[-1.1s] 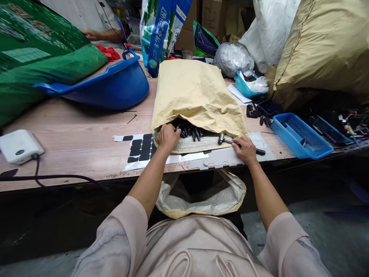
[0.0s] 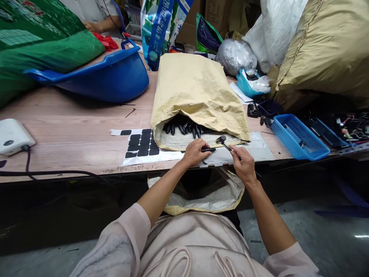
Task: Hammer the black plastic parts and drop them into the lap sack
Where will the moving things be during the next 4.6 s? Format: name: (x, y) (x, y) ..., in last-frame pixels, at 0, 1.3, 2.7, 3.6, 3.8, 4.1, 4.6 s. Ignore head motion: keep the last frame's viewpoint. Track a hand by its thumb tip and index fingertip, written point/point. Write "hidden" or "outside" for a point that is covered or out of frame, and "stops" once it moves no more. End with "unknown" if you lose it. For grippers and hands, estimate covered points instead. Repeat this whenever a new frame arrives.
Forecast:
small metal hammer with black grip: (236, 155) (241, 144) (240, 144) (240, 144) (241, 146) (237, 159) (235, 156)
black plastic part: hidden hidden (192, 132) (209, 150) stops
left hand: (209, 152)/(209, 150) (210, 153)/(209, 150) (192, 137)/(193, 133) (211, 152)/(212, 150) stops
right hand: (232, 151)/(227, 145) (234, 141)/(231, 139) (233, 142)/(231, 139) (234, 140)/(231, 139) (236, 142)/(232, 139) (232, 154)/(227, 150) (228, 151)/(224, 149)

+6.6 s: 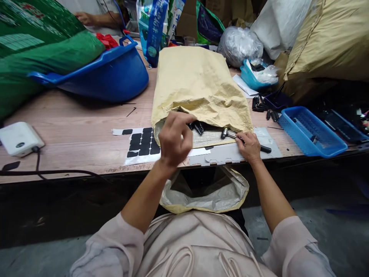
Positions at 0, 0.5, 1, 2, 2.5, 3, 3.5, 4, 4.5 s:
small metal hammer with black grip: (244, 141) (244, 141) (245, 141) (239, 155) (241, 154) (237, 161) (241, 157) (237, 162) (242, 162)
black plastic part: hidden (183, 128) (209, 143) (211, 148) stops
left hand: (180, 126)/(188, 121) (182, 132)/(187, 131) (211, 146)/(213, 142) (212, 151)/(210, 149) (212, 152)/(210, 149) (212, 152)/(211, 149) (213, 152)/(213, 149) stops
right hand: (237, 138)/(235, 136) (237, 138)/(235, 136) (237, 138)/(235, 136) (234, 148)/(229, 145) (236, 151)/(230, 145) (231, 155)/(227, 152) (234, 152)/(229, 148) (232, 154)/(228, 151) (236, 155)/(232, 152)

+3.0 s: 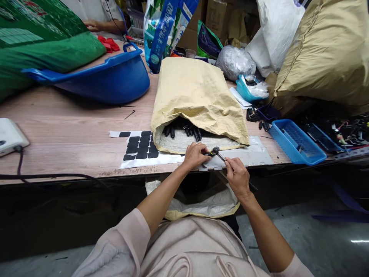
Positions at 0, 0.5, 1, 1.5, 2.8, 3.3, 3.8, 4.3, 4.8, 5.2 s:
small metal hammer with black grip: (233, 167) (236, 163) (233, 168) (237, 167) (233, 167) (238, 165) stops
right hand: (227, 161)/(223, 158) (231, 157)/(226, 154) (229, 160)/(224, 157) (232, 161)/(228, 158) (231, 162)/(225, 156) (235, 162)/(230, 155) (235, 162)/(231, 156) (233, 161)/(228, 155) (237, 158)/(233, 152) (235, 160)/(231, 154)

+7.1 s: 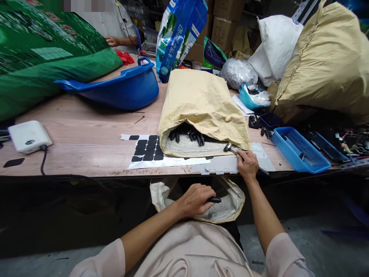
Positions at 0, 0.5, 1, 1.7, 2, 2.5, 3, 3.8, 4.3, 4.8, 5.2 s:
small metal hammer with black grip: (244, 157) (244, 158) (244, 157) (244, 158) (243, 157) (245, 158) (236, 171) (246, 156) (242, 154) stops
black plastic part: hidden hidden hidden (178, 137) (192, 142) (214, 159) (214, 159) (214, 160) (223, 175) hidden hidden
left hand: (212, 202)/(214, 199) outside/(264, 270) (181, 154)/(185, 142) (181, 139)/(175, 141) (192, 145)/(190, 145) (211, 161)/(211, 159) (212, 161)/(213, 158) (214, 163)/(212, 159) (222, 179)/(221, 176) (213, 184)/(212, 182) (206, 138)/(202, 139)
right hand: (239, 154)/(236, 151) (238, 155)/(236, 151) (238, 155)/(235, 151) (238, 155)/(236, 151) (238, 155)/(235, 151) (238, 154)/(236, 151) (229, 165)/(224, 159) (240, 151)/(237, 148) (235, 151)/(233, 149) stops

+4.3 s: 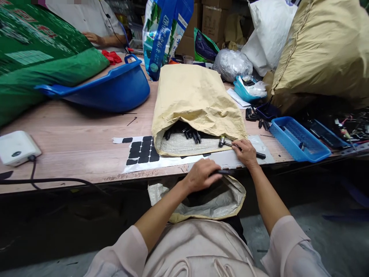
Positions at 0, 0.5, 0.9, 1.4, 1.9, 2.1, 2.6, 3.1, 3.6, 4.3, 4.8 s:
small metal hammer with black grip: (241, 148) (242, 149) (241, 149) (241, 149) (237, 157) (232, 164) (234, 166) (243, 151) stops
black plastic part: hidden hidden (198, 135) (206, 156) (208, 156) (208, 157) (209, 156) (209, 156) (214, 165) hidden hidden
black plastic part: hidden hidden hidden (198, 140) (198, 140) (198, 140) (198, 140) (198, 140) (198, 140) (198, 140) (208, 154)
left hand: (221, 176)/(220, 173) (213, 181)/(212, 179) (203, 135)/(199, 136) (207, 158)/(207, 155) (209, 159)/(209, 156) (208, 159)/(210, 155) (209, 159)/(211, 156) (210, 160)/(210, 156) (215, 168)/(214, 166) (210, 171)/(206, 173) (205, 157)/(205, 154)
right hand: (234, 146)/(231, 144) (233, 146)/(231, 144) (233, 146)/(231, 144) (233, 146)/(231, 144) (231, 152)/(226, 149) (225, 158)/(220, 151) (228, 163)/(220, 156) (236, 147)/(232, 143) (234, 147)/(232, 143) stops

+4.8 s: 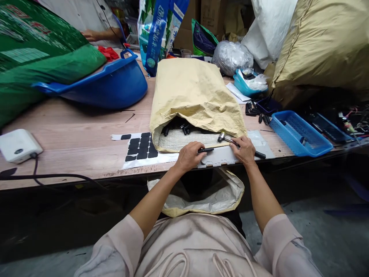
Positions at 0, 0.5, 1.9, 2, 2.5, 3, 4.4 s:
black plastic part: (206, 150) (207, 153) (207, 154) (207, 154) (213, 177) hidden hidden
left hand: (204, 153)/(204, 150) (207, 156)/(207, 154) (207, 156)/(207, 154) (207, 156)/(207, 154) (213, 181)/(213, 176) (202, 194)/(203, 193) (202, 147)/(202, 144)

